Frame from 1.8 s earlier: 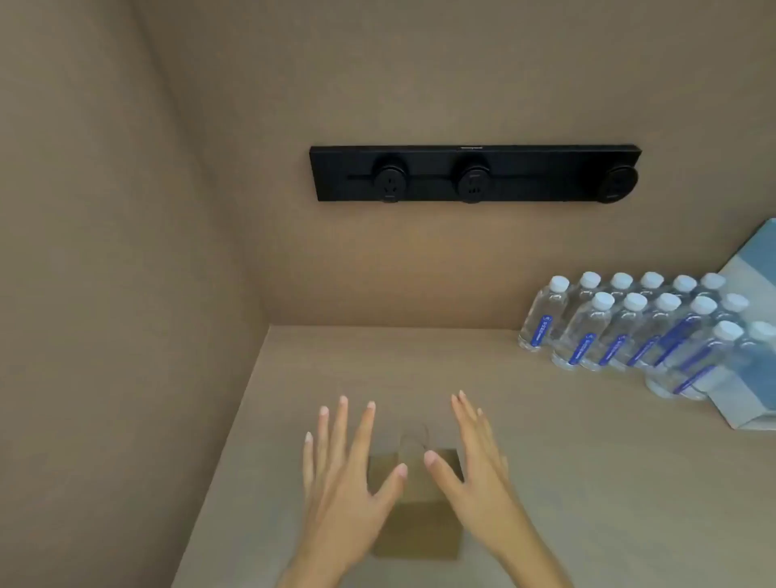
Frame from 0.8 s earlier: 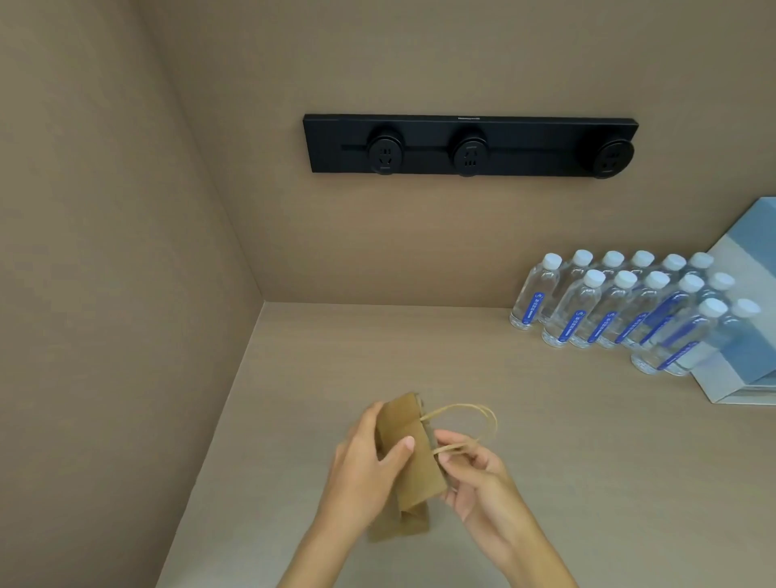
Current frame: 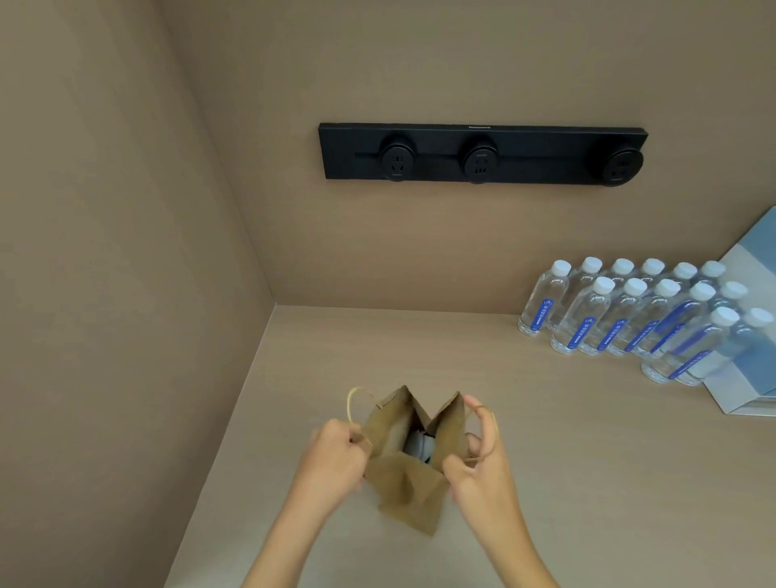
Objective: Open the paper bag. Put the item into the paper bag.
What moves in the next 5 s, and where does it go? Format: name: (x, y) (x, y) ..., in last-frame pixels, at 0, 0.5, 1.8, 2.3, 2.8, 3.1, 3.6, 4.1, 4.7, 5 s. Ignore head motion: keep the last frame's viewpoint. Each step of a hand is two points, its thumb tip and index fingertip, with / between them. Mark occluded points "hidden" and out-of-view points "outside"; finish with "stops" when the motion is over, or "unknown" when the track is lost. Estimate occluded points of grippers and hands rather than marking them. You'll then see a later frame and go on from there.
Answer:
brown paper bag: (415, 461) (412, 454) (438, 466) (434, 465) (441, 465) (445, 468) (422, 463) (429, 467) stops
gray cylindrical item: (420, 446) (414, 464) (408, 492) (396, 490) (424, 498) (413, 504) (399, 502) (418, 490) (419, 484) (408, 488)
left hand: (358, 448)/(358, 465) (361, 413)/(368, 407) (368, 470)/(408, 419) (363, 460)/(402, 413) (372, 465)/(405, 414) (376, 465)/(411, 416) (368, 463)/(399, 411) (373, 462)/(405, 413) (381, 461)/(410, 411) (380, 457)/(410, 412)
right hand: (456, 467)/(457, 399) (425, 506)/(435, 431) (444, 505)/(446, 508) (412, 512)/(427, 509) (432, 475)/(437, 477) (422, 510)/(423, 492) (395, 484)/(387, 493) (433, 452)/(431, 450) (450, 453)/(464, 471) (432, 484)/(438, 498)

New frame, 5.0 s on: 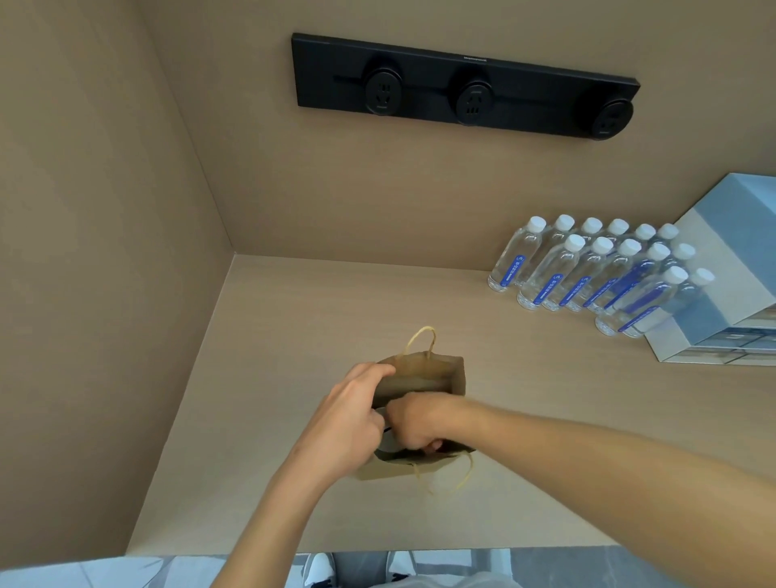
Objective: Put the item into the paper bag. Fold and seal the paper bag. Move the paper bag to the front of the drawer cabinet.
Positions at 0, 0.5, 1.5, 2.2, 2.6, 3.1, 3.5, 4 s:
brown paper bag: (417, 416) (414, 419) (426, 424) (407, 444) (405, 445) (398, 455) (507, 499) outside
gray cylindrical item: (389, 436) (385, 435) (410, 440) hidden hidden hidden hidden hidden
left hand: (363, 409)/(393, 364) (374, 406)/(397, 369) (392, 463)/(375, 403) (340, 442)/(361, 440) (380, 455)/(387, 410) (373, 445)/(369, 447) (480, 465)/(481, 465) outside
right hand: (412, 432)/(419, 445) (407, 449)/(404, 441) (468, 458)/(465, 427) (459, 437)/(458, 443) (431, 455)/(427, 415) (435, 445)/(431, 438) (554, 505)/(556, 499) outside

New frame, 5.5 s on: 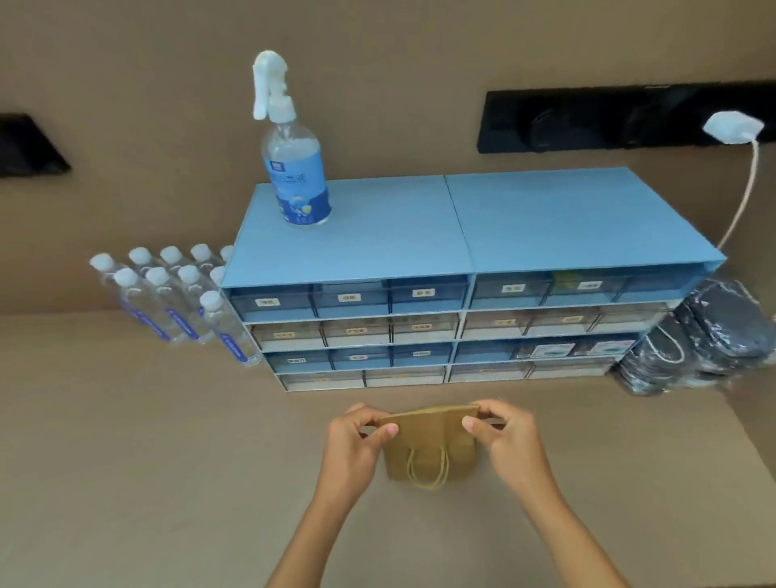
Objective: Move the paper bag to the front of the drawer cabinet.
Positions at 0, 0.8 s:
brown paper bag: (429, 444) (431, 415)
left hand: (394, 428)/(397, 430) (400, 404)/(393, 371)
right hand: (464, 425)/(461, 418) (461, 396)/(465, 368)

